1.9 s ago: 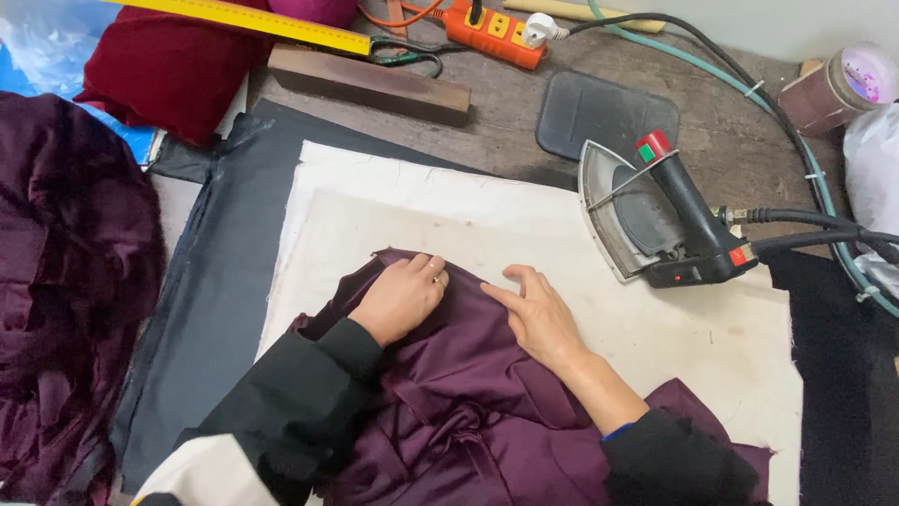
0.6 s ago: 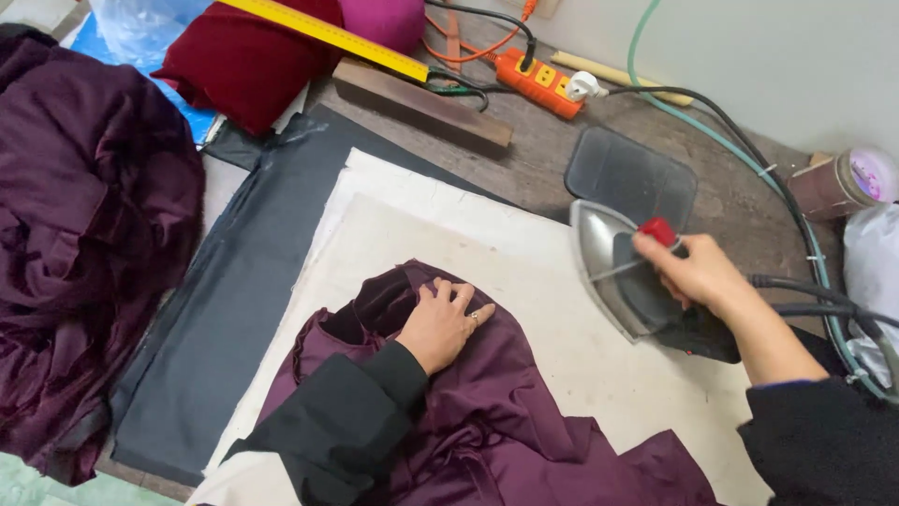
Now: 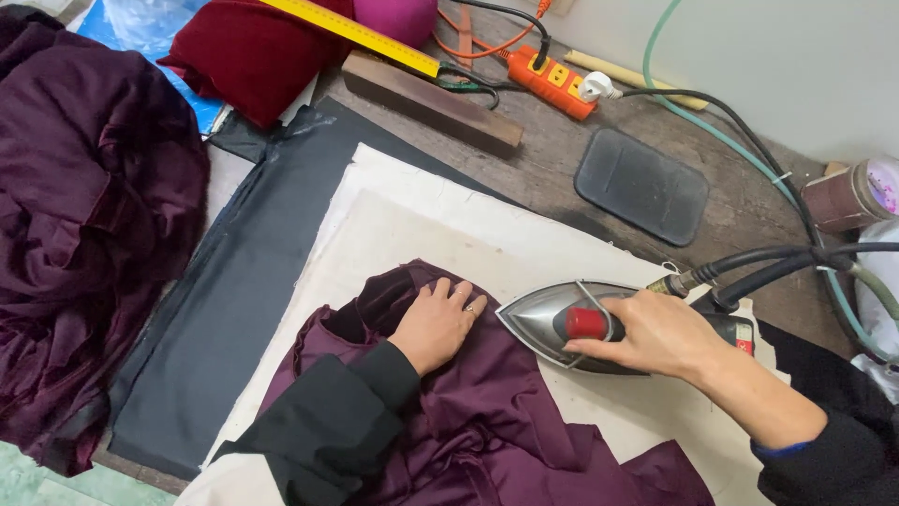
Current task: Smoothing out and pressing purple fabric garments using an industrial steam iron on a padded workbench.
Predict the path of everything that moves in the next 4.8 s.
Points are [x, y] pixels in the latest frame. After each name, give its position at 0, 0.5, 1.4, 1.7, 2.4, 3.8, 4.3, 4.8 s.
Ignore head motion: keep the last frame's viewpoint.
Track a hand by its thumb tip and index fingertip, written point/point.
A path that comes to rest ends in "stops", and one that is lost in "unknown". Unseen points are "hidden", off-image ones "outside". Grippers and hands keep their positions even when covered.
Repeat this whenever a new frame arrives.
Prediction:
black and silver steam iron: [604, 330] [579, 310] [519, 265] [550, 278] [665, 257] stops
purple garment: [471, 422] [466, 419] [452, 420] [449, 417] [453, 435] [469, 471] [461, 461] [459, 465]
left hand: [462, 319]/[478, 301] [444, 305]/[456, 285] [388, 290]/[394, 265] [382, 287]/[392, 264] [383, 282]/[390, 267] [470, 484]/[497, 456] [458, 461]/[470, 450] [390, 296]/[391, 288]
right hand: [576, 348]/[611, 339] [551, 330]/[586, 318] [483, 300]/[517, 275] [505, 272]/[543, 271] [686, 209]/[711, 199] outside outside outside

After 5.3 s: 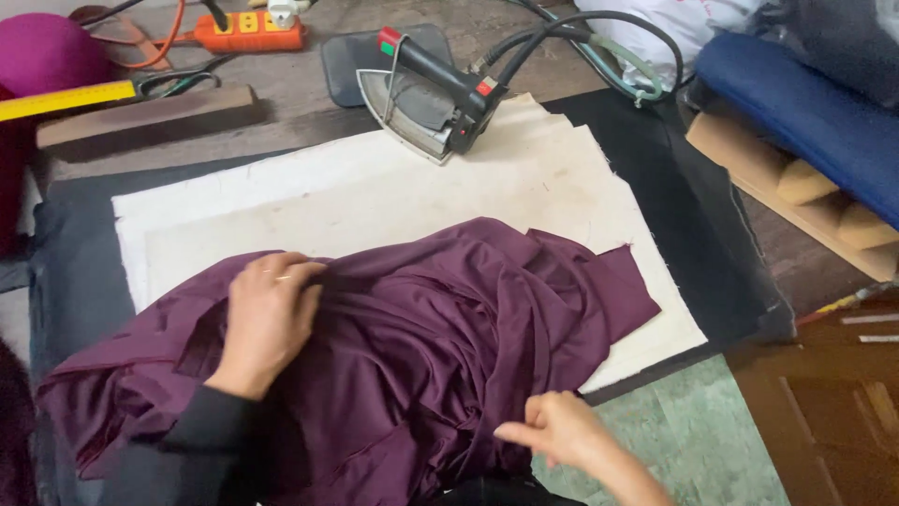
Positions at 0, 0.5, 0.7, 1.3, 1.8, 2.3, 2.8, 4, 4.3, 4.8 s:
purple garment: [372, 365] [388, 353] [395, 350] [411, 345] [432, 339] [389, 351] [270, 395] [343, 376] [363, 382] [224, 342]
left hand: [315, 285]/[322, 268] [421, 274]/[421, 270] [423, 283]/[426, 272] [426, 277]/[427, 273] [430, 268]/[423, 272] [323, 361]/[292, 339] [26, 392]/outside [264, 454]/[246, 412] [150, 385]/[151, 359] outside
right hand: [496, 431]/[537, 439] [591, 400]/[581, 379] [654, 357]/[626, 351] [650, 263]/[636, 254] [637, 272]/[623, 269] [553, 303]/[553, 288] [461, 356]/[437, 348] [617, 185]/[610, 183] [587, 287]/[581, 278] [635, 204]/[626, 194]

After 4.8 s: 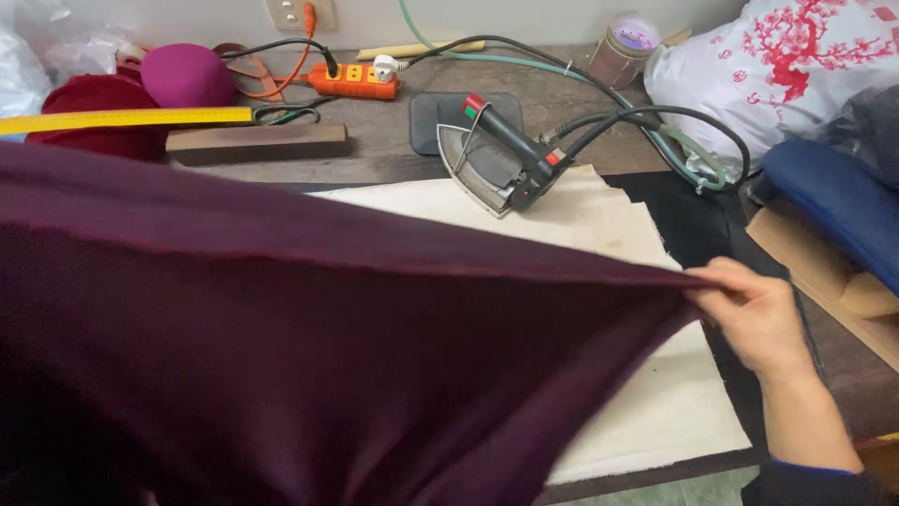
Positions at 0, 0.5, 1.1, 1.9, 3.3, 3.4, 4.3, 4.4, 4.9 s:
purple garment: [295, 344] [384, 396] [392, 419] [369, 374] [385, 389] [363, 390] [413, 297] [399, 368] [402, 367]
left hand: [48, 201]/[34, 163] [312, 333]/[302, 337] [289, 411]/[299, 397] [61, 175]/[112, 175] [123, 272]/[148, 264] [97, 246]/[127, 242] [97, 117]/[123, 130] [185, 269]/[167, 304] [223, 274]/[225, 275]
right hand: [689, 287]/[681, 276] [620, 378]/[612, 367] [648, 400]/[637, 390] outside [589, 313]/[580, 314] [547, 297]/[539, 303] [885, 182]/[869, 159] [755, 275]/[741, 281] [653, 283]/[645, 290]

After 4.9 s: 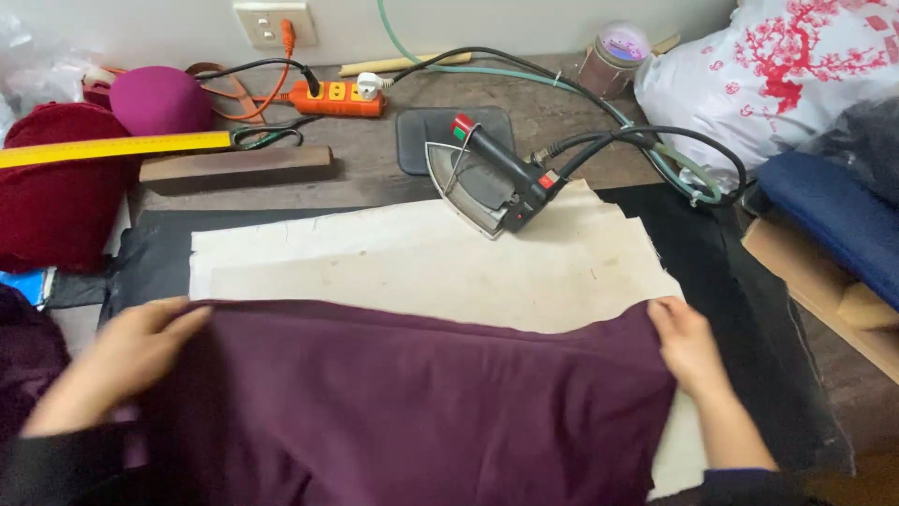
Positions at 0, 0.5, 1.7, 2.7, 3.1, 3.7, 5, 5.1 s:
purple garment: [400, 408] [446, 425] [401, 414] [413, 393] [403, 410] [410, 398] [400, 381] [397, 381]
left hand: [208, 319]/[211, 317] [306, 408]/[308, 410] outside [316, 323]/[294, 315] [264, 346]/[244, 351] [317, 324]/[320, 323] [343, 310]/[335, 303] [354, 309]/[340, 303]
right hand: [655, 305]/[647, 312] [590, 357]/[595, 372] [591, 307]/[608, 322] [586, 286]/[589, 284] [586, 288]/[589, 287] [616, 298]/[613, 290] [613, 296]/[624, 290] [601, 293]/[613, 283]

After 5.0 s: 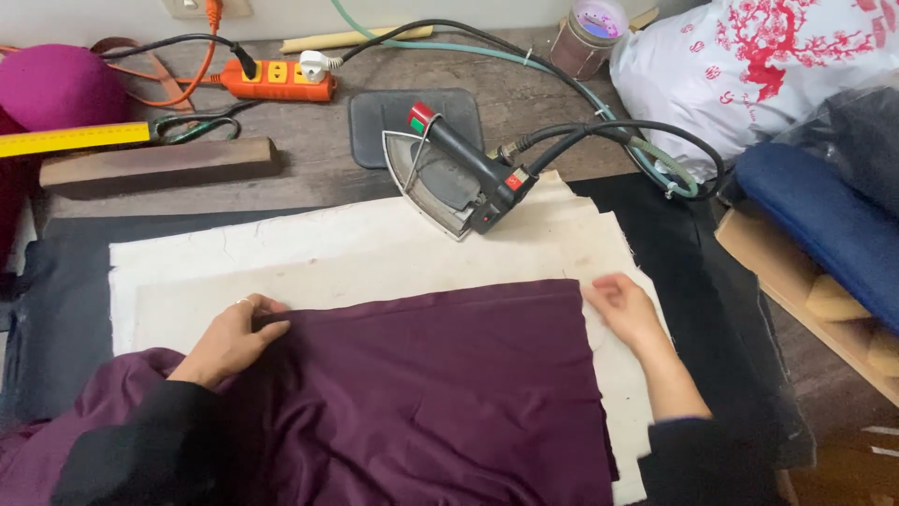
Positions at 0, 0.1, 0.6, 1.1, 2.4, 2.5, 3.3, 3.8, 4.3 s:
purple garment: [358, 401] [356, 402] [358, 401] [352, 402] [356, 401] [355, 401] [340, 408] [342, 414] [332, 421]
left hand: [290, 328]/[282, 317] [302, 327]/[288, 318] [308, 328]/[300, 302] [422, 404]/[427, 384] [452, 388]/[454, 392] [451, 390]/[453, 392] [448, 365]/[444, 323] [353, 355]/[322, 319] [341, 351]/[321, 325]
right hand: [584, 298]/[595, 289] [571, 294]/[584, 282] [559, 285]/[566, 267] [589, 340]/[591, 333] [575, 351]/[584, 352] [577, 349]/[589, 355] [493, 337]/[491, 303] [555, 313]/[568, 282] [436, 151]/[454, 132]

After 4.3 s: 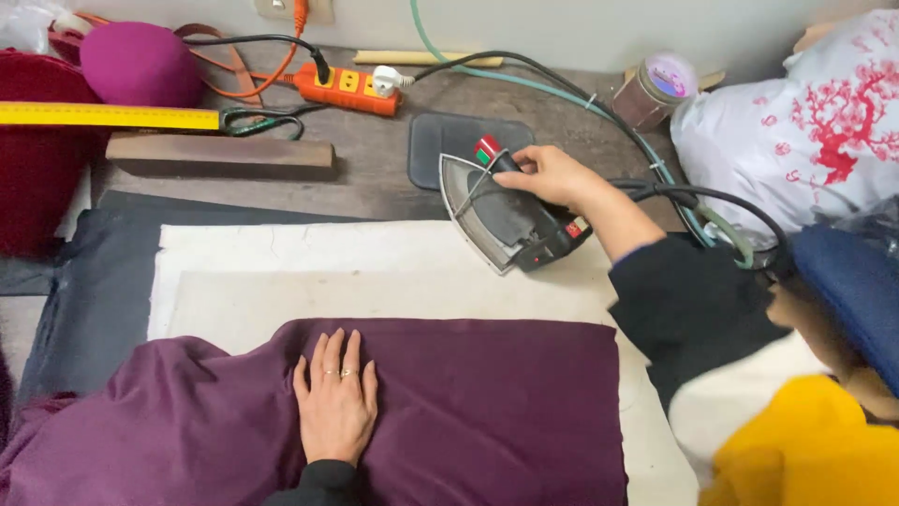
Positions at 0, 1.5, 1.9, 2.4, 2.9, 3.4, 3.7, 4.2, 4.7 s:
black and silver steam iron: [511, 211] [523, 363] [614, 352] [526, 234] stops
purple garment: [351, 415] [351, 415] [351, 415] [351, 415] [338, 436] [347, 481] [356, 490] [374, 488] [362, 503]
left hand: [372, 366]/[356, 335] [327, 370]/[321, 363] [332, 368]/[328, 361] [331, 366]/[329, 363] [339, 331]/[331, 311] [396, 429]/[396, 418] [373, 465]/[377, 447] [287, 458]/[283, 462] [166, 494]/[177, 479]
right hand: [499, 181]/[515, 164] [485, 367]/[527, 362] [583, 331]/[624, 350] [485, 194]/[532, 205] [496, 284]/[491, 275] [460, 407]/[449, 391] [629, 477]/[621, 446] outside/[725, 490] outside

